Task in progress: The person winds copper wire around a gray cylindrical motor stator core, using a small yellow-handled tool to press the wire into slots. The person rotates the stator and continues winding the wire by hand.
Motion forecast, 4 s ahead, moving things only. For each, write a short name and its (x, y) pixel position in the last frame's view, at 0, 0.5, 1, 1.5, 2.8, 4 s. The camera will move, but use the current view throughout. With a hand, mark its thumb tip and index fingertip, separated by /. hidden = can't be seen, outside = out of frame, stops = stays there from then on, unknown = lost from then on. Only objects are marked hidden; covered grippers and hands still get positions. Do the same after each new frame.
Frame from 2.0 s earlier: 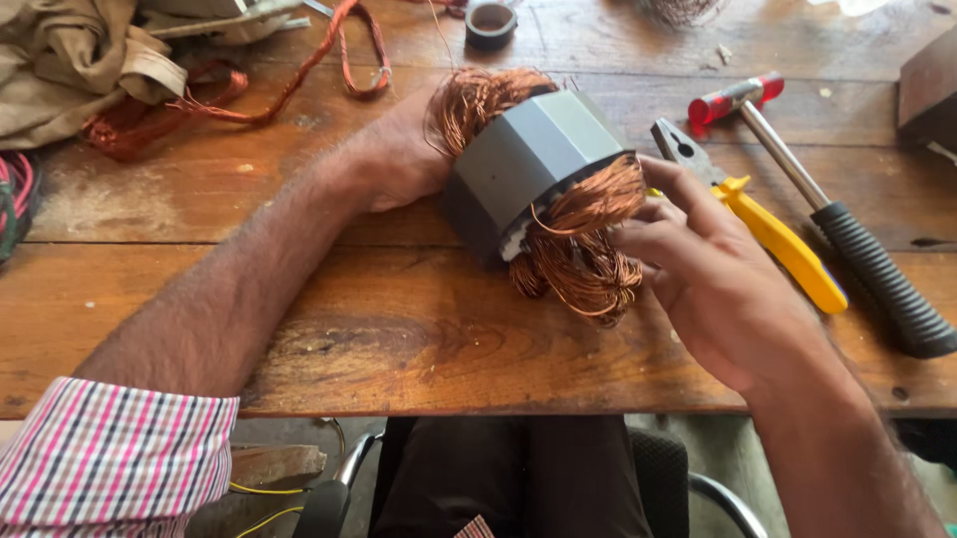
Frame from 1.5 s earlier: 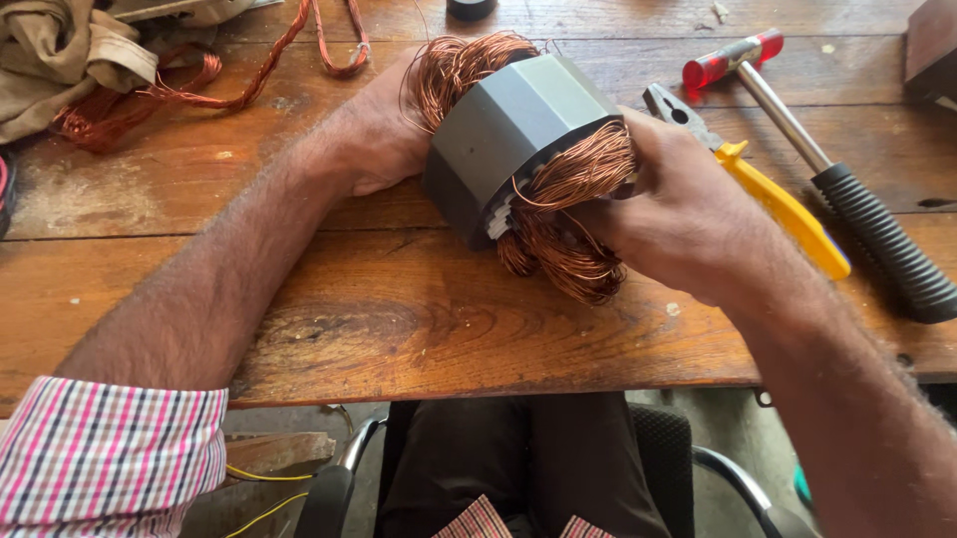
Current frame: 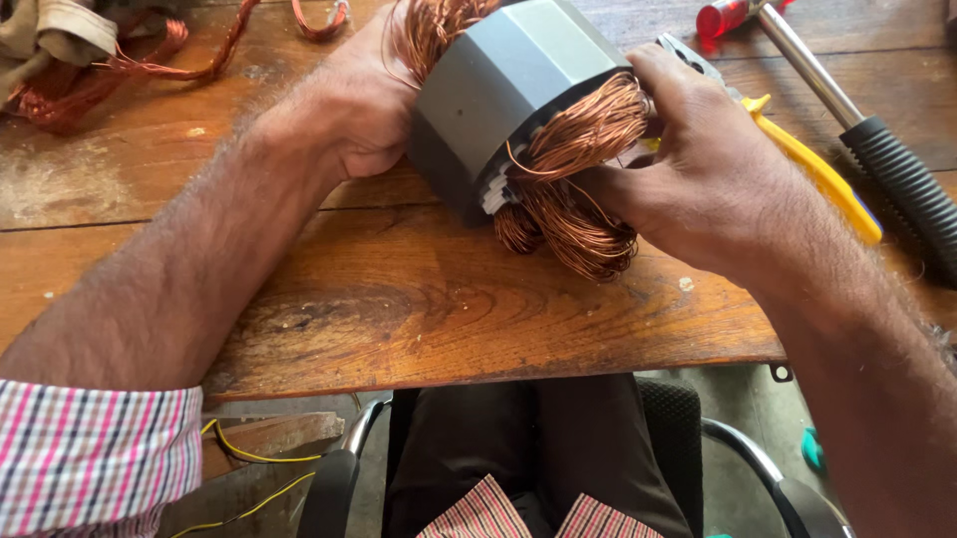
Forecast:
gray motor stator with copper windings: (516, 108) (511, 109) (496, 113) (495, 114) (497, 112) (511, 116)
left hand: (499, 80)/(517, 50) (518, 89)/(532, 52) (485, 88)/(511, 28) (485, 44)/(507, 21) (484, 88)/(516, 49) (481, 106)/(499, 17)
right hand: (571, 167)/(584, 91) (546, 152)/(587, 98) (540, 147)/(571, 77) (540, 136)/(569, 78) (622, 166)/(595, 157) (617, 219)/(610, 183)

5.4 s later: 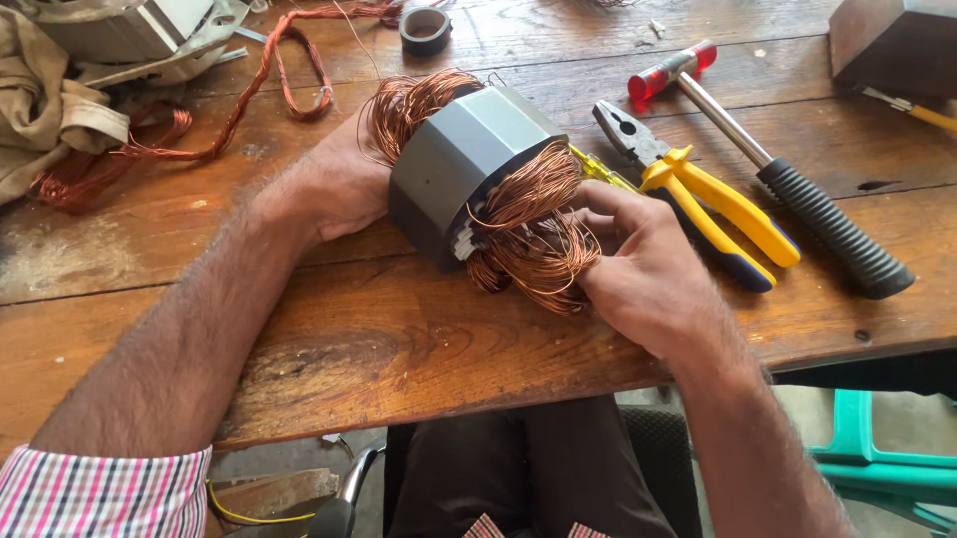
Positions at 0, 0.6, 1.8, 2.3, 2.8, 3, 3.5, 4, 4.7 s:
gray motor stator with copper windings: (476, 173) (469, 175) (480, 207) (446, 202) (447, 184) (452, 175) (458, 193) (479, 181) (490, 162)
small yellow tester screwdriver: (597, 170) (597, 170) (597, 170) (597, 170) (597, 170) (597, 170) (597, 170) (602, 175) (719, 250)
left hand: (454, 180)/(476, 105) (458, 169)/(487, 103) (433, 163)/(399, 116) (429, 172)/(406, 116) (431, 140)/(409, 98) (457, 140)/(471, 121) (450, 172)/(454, 119) (482, 179)/(495, 119) (479, 146)/(494, 112)
right hand: (547, 254)/(533, 202) (534, 238)/(533, 224) (556, 271)/(548, 222) (547, 263)/(534, 228) (550, 266)/(536, 196) (522, 280)/(529, 209) (549, 328)/(542, 267) (618, 198)/(617, 148) (716, 262)/(695, 212)

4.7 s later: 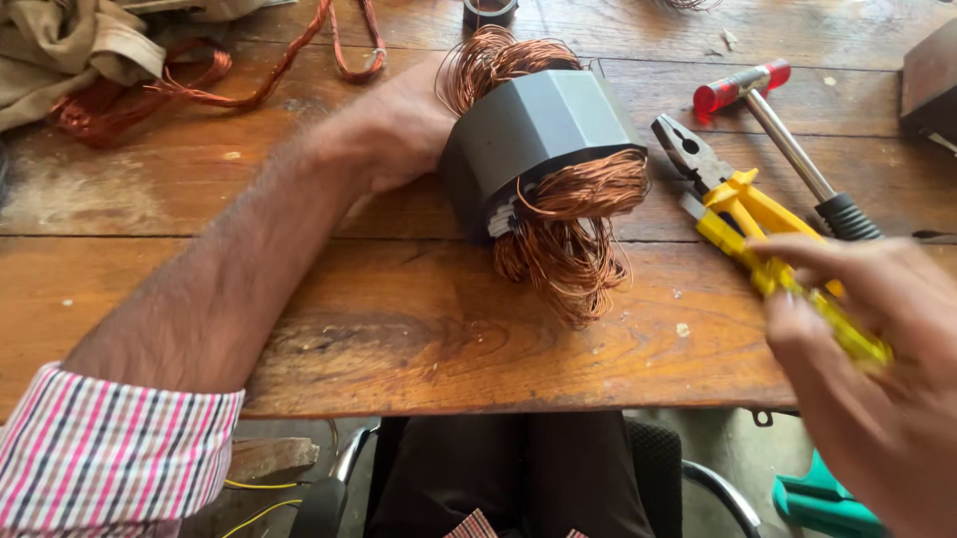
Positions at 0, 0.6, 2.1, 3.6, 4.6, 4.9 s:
small yellow tester screwdriver: (778, 281) hidden (630, 277) (608, 276) (592, 236) (590, 240)
left hand: (533, 136)/(552, 102) (530, 150)/(564, 84) (540, 126)/(562, 90) (526, 114)/(546, 84) (530, 142)/(562, 83) (526, 134)/(546, 86)
right hand: (767, 292)/(752, 237) (606, 265)/(612, 240) (626, 293)/(633, 262) (584, 260)/(604, 272) (563, 230)/(611, 255) (563, 234)/(616, 270)

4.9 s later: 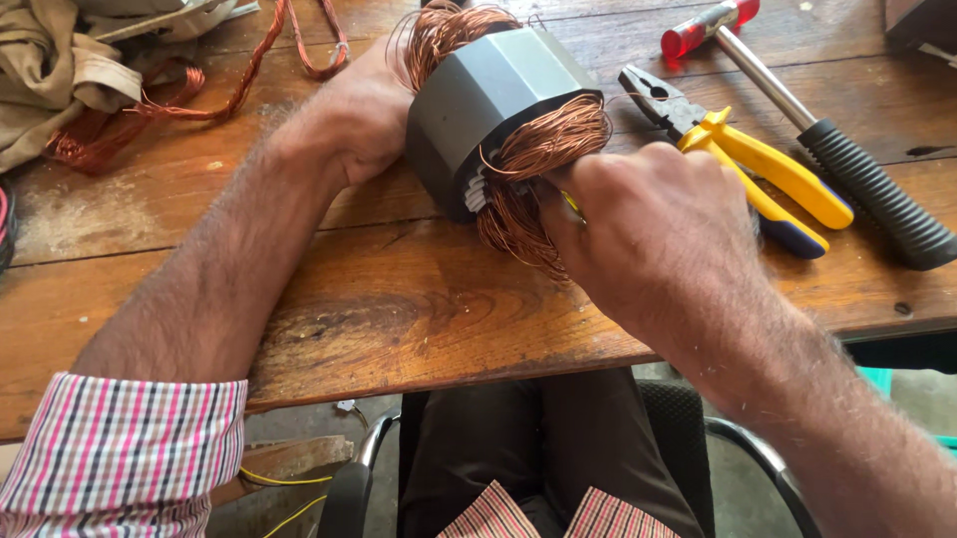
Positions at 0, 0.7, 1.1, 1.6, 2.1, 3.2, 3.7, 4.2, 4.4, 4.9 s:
small yellow tester screwdriver: (570, 202) (605, 227) (580, 228) (565, 225) hidden hidden hidden (593, 218) (570, 221) hidden
left hand: (494, 105)/(509, 55) (484, 94)/(500, 52) (491, 97)/(505, 50) (492, 98)/(508, 53) (491, 90)/(504, 65) (487, 95)/(499, 71) (468, 94)/(476, 78) (482, 79)/(501, 28) (479, 94)/(495, 46) (478, 98)/(493, 54)
right hand: (542, 200)/(601, 229) (568, 208)/(594, 218) (548, 195)/(593, 232) (541, 199)/(585, 234) (549, 210)/(587, 250) (548, 193)/(597, 218) (566, 214)/(599, 247) (553, 200)/(571, 203) (548, 191)/(587, 219) (532, 193)/(585, 217)

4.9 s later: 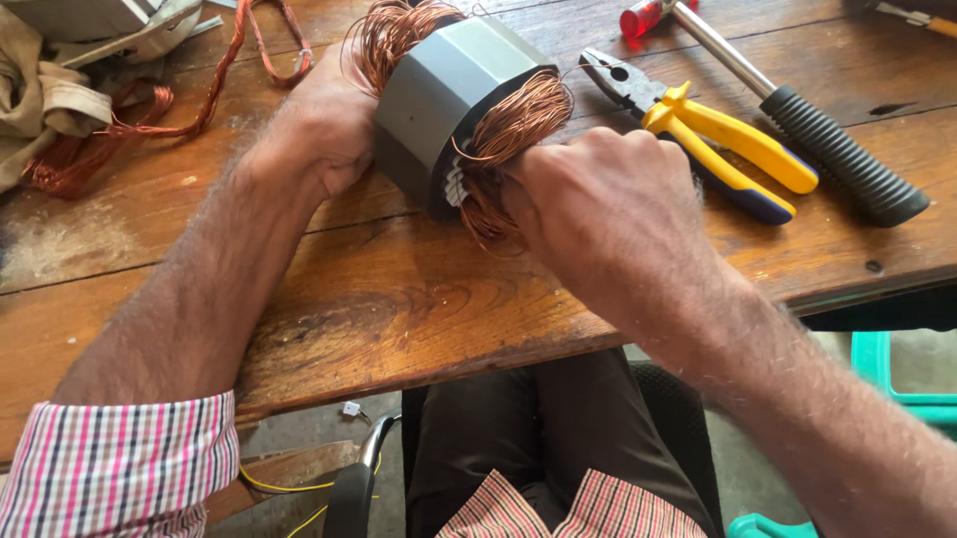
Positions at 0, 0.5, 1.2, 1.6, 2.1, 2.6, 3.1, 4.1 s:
gray motor stator with copper windings: (461, 114) (464, 110) (466, 118) (461, 115) (473, 115) (467, 119) (463, 143) (473, 157)
small yellow tester screwdriver: hidden hidden hidden hidden (537, 177) (772, 171) (695, 150) (559, 112)
left hand: (445, 93)/(456, 48) (451, 90)/(463, 41) (444, 93)/(453, 45) (447, 98)/(454, 55) (461, 105)/(469, 28) (465, 104)/(472, 48) (457, 133)/(469, 90) (446, 133)/(469, 86)
right hand: (503, 182)/(557, 202) (555, 194)/(589, 233) (532, 191)/(581, 208) (545, 187)/(583, 225) (555, 219)/(598, 250) (725, 187)/(713, 132) (558, 201)/(554, 83) (539, 189)/(538, 108)

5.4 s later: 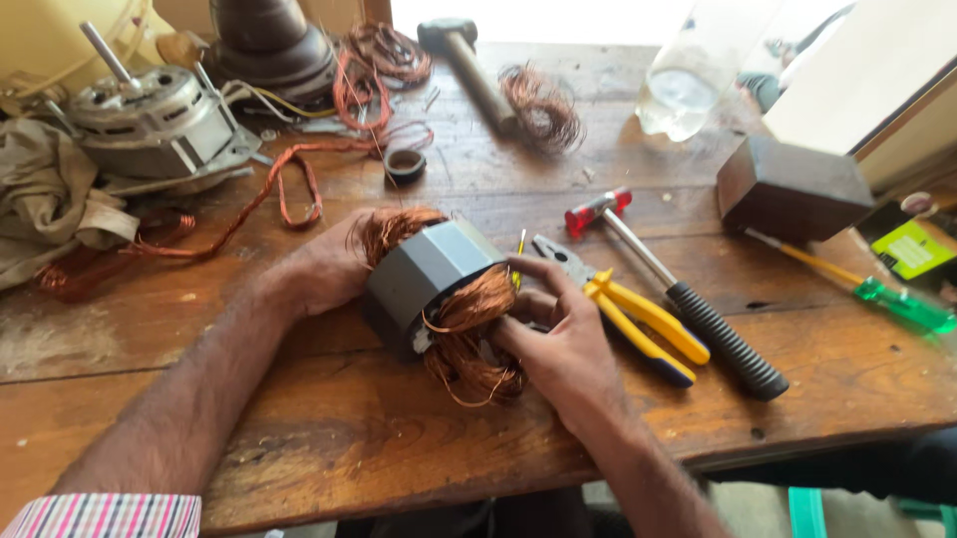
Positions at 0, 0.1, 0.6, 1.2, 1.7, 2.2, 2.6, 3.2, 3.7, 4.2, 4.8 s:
left hand: (427, 274)/(452, 230) (421, 283)/(452, 232) (425, 272)/(442, 226) (427, 264)/(447, 222) (413, 268)/(430, 229) (419, 262)/(439, 230) (426, 267)/(446, 226) (428, 266)/(449, 222) (420, 263)/(438, 225) (418, 251)/(433, 221) (430, 266)/(453, 224)
right hand: (483, 314)/(498, 258) (486, 317)/(499, 256) (476, 322)/(497, 251) (529, 362)/(524, 340) (469, 443)/(527, 376) (446, 430)/(494, 344) (447, 393)/(486, 317) (457, 412)/(479, 297) (455, 421)/(486, 317) (462, 412)/(487, 308) (458, 409)/(499, 303)

